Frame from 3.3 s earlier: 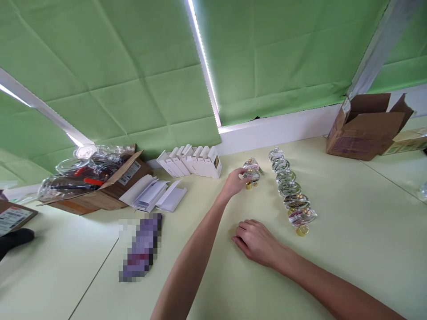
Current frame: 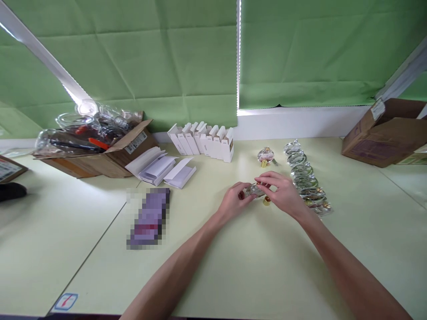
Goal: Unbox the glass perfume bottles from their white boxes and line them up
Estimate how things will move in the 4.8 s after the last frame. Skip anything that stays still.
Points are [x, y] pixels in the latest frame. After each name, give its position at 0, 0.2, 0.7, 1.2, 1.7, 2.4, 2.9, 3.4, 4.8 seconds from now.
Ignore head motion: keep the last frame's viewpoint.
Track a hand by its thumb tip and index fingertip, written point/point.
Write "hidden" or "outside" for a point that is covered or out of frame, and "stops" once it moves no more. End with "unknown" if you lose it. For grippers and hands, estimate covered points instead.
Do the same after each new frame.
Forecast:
clear glass perfume bottle: [254, 190] [255, 191] [255, 191] [254, 191] [254, 193] [255, 197] [254, 196] [254, 197] [253, 200]
small gold spray nozzle: [258, 182] [258, 183] [259, 183] [258, 183] [260, 184] [259, 183] [259, 183] hidden [271, 183]
right hand: [259, 184]/[252, 181] [260, 184]/[252, 182] [258, 183]/[255, 183] [257, 184]/[256, 184] [255, 187]/[252, 177] [251, 186]/[256, 186] [252, 186]/[252, 187] [254, 184]/[253, 186] [271, 176]/[264, 183]

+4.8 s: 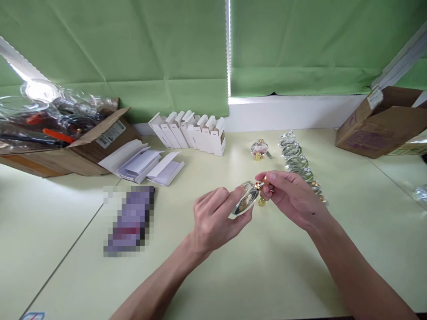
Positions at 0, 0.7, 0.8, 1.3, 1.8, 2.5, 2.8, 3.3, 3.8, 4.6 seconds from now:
small gold spray nozzle: [266, 180] [262, 183] [262, 183] [258, 184] [254, 182] [254, 183] [254, 183] hidden hidden hidden
right hand: [266, 171]/[258, 180] [265, 175]/[255, 183] [263, 177]/[254, 182] [259, 178]/[254, 184] [256, 177]/[252, 186] [254, 178]/[249, 179] [254, 179]/[250, 177] [253, 182]/[248, 184] [249, 185]/[247, 192] [248, 184]/[253, 195]

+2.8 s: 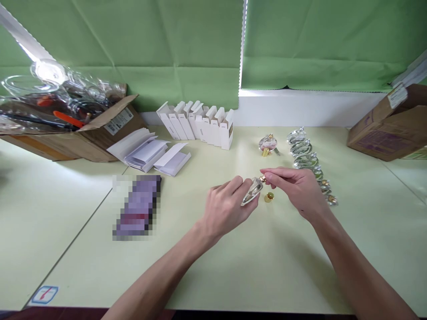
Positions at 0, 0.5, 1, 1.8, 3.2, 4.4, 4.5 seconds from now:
gold bottle cap: [269, 197] [269, 197] [269, 197] [269, 197] [270, 198] [261, 179] [262, 179]
right hand: [265, 173]/[260, 172] [262, 177]/[257, 179] [258, 180]/[255, 187] [256, 179]/[260, 190] [266, 186]/[281, 201] [261, 181]/[255, 177] [260, 182]/[256, 178]

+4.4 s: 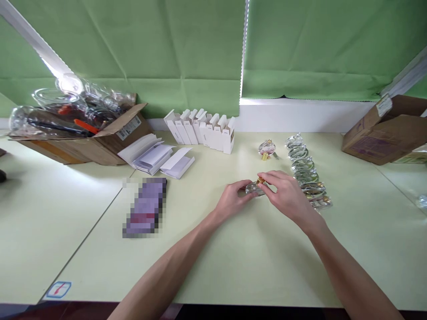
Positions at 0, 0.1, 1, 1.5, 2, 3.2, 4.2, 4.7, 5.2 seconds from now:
clear glass perfume bottle: [254, 189] [254, 189] [256, 189] [256, 192] [257, 192] [275, 180] stops
gold bottle cap: [261, 180] [262, 180] [262, 182] [261, 183] [261, 182] [274, 173] hidden hidden hidden
white folded cardboard insert: [177, 164] [177, 164] [177, 164] [177, 164] [183, 162] [244, 184] [254, 178] [257, 179] [263, 178]
left hand: [258, 192]/[256, 192] [258, 192]/[256, 192] [259, 194]/[257, 193] [216, 162]/[214, 155] [172, 168]/[172, 164] [230, 175]/[233, 180] [247, 209]/[252, 176] [263, 216]/[247, 161] [263, 219]/[244, 162]
right hand: [261, 182]/[255, 179] [259, 183]/[256, 180] [258, 190]/[259, 189] [258, 192]/[263, 171] [260, 191]/[259, 181] [254, 190]/[251, 178] [268, 183]/[262, 164] [260, 188]/[267, 168] [258, 187]/[259, 180]

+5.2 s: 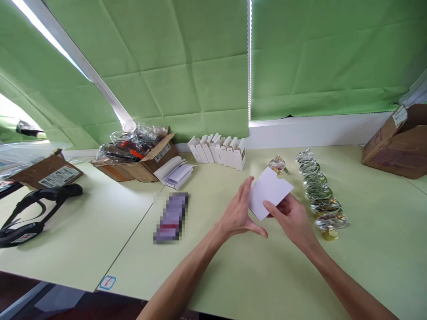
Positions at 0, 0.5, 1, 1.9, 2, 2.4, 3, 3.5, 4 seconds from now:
white folded cardboard insert: [270, 193] [277, 187] [295, 181] [277, 180] [282, 178] [276, 181] [268, 182] [256, 186] [254, 190]
white perfume box: [240, 155] [241, 155] [247, 186] [251, 202] [250, 196] [249, 198] [256, 203] stops
left hand: [272, 232]/[252, 178] [239, 157]/[238, 148] [248, 188]/[251, 191] [266, 216]/[276, 202] [264, 216]/[275, 203] [263, 216]/[264, 207] [255, 202]/[248, 185] [253, 201]/[241, 178] [249, 201]/[248, 191]
right hand: [264, 201]/[266, 194] [272, 196]/[274, 190] [288, 190]/[286, 181] [274, 188]/[273, 179] [277, 186]/[276, 177] [271, 191]/[274, 185] [267, 191]/[271, 174] [268, 190]/[262, 176] [266, 200]/[257, 190]

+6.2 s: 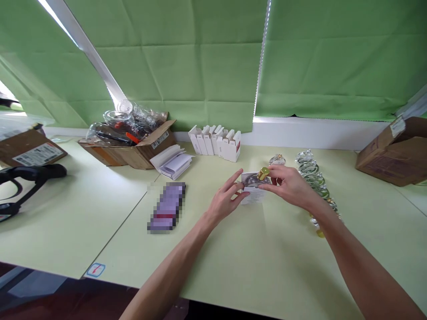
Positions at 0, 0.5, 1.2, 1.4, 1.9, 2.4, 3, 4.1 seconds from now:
clear glass perfume bottle: [257, 180] [254, 183] [252, 184] [252, 183] [250, 186] [250, 187] hidden [255, 188]
gold bottle cap: [264, 173] [261, 175] [264, 178] [261, 177] [259, 181] hidden hidden [261, 187]
left hand: [246, 194]/[245, 192] [248, 193]/[247, 180] [248, 193]/[249, 182] [248, 194]/[249, 186] [247, 194]/[248, 191] [248, 195]/[248, 191] [248, 194]/[248, 191] [248, 195]/[245, 185]
right hand: [257, 184]/[265, 186] [258, 187]/[259, 185] [256, 184]/[256, 185] [255, 184]/[257, 184] [261, 186]/[263, 193] [259, 186]/[262, 194] [253, 184]/[256, 193] [268, 193]/[263, 183]

